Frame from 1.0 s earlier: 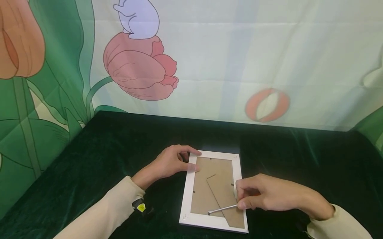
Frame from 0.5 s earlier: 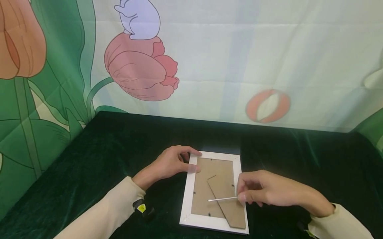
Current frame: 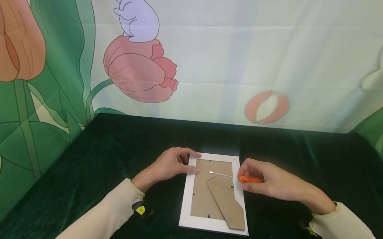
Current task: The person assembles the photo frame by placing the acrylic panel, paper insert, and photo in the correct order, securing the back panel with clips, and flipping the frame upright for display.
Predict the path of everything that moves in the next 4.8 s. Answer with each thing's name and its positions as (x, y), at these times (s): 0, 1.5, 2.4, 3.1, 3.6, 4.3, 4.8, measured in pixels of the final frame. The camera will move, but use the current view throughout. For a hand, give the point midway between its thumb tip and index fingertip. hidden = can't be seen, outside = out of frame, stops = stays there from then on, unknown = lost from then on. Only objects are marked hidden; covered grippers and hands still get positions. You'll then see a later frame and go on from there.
orange-handled screwdriver: (241, 179) (276, 136) (286, 141) (291, 147) stops
right hand: (237, 176) (271, 137) (280, 141) (286, 146) stops

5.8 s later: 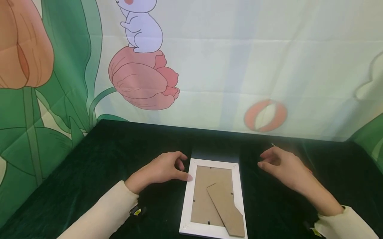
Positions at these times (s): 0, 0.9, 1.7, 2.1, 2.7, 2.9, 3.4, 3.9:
white photo frame: (214, 197) (214, 197) (217, 186) (220, 182) (223, 178) (224, 177) (230, 180) (234, 181)
left hand: (190, 164) (189, 177) (194, 157) (200, 155) (203, 150) (206, 150) (215, 157) (215, 165)
right hand: (255, 158) (235, 183) (235, 179) (235, 178) (228, 170) (226, 172) (230, 165) (233, 163)

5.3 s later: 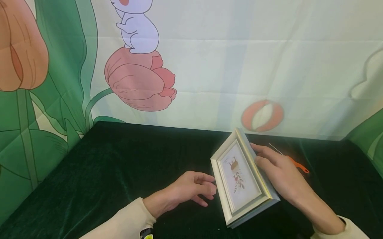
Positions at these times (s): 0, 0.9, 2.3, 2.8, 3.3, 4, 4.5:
white photo frame: (241, 177) (236, 166) (214, 149) (215, 149) (216, 153) (216, 154) hidden
left hand: (214, 180) (207, 163) (190, 141) (192, 144) (194, 150) (195, 152) unknown
right hand: (247, 147) (252, 144) (233, 143) (233, 143) (233, 148) (234, 152) unknown

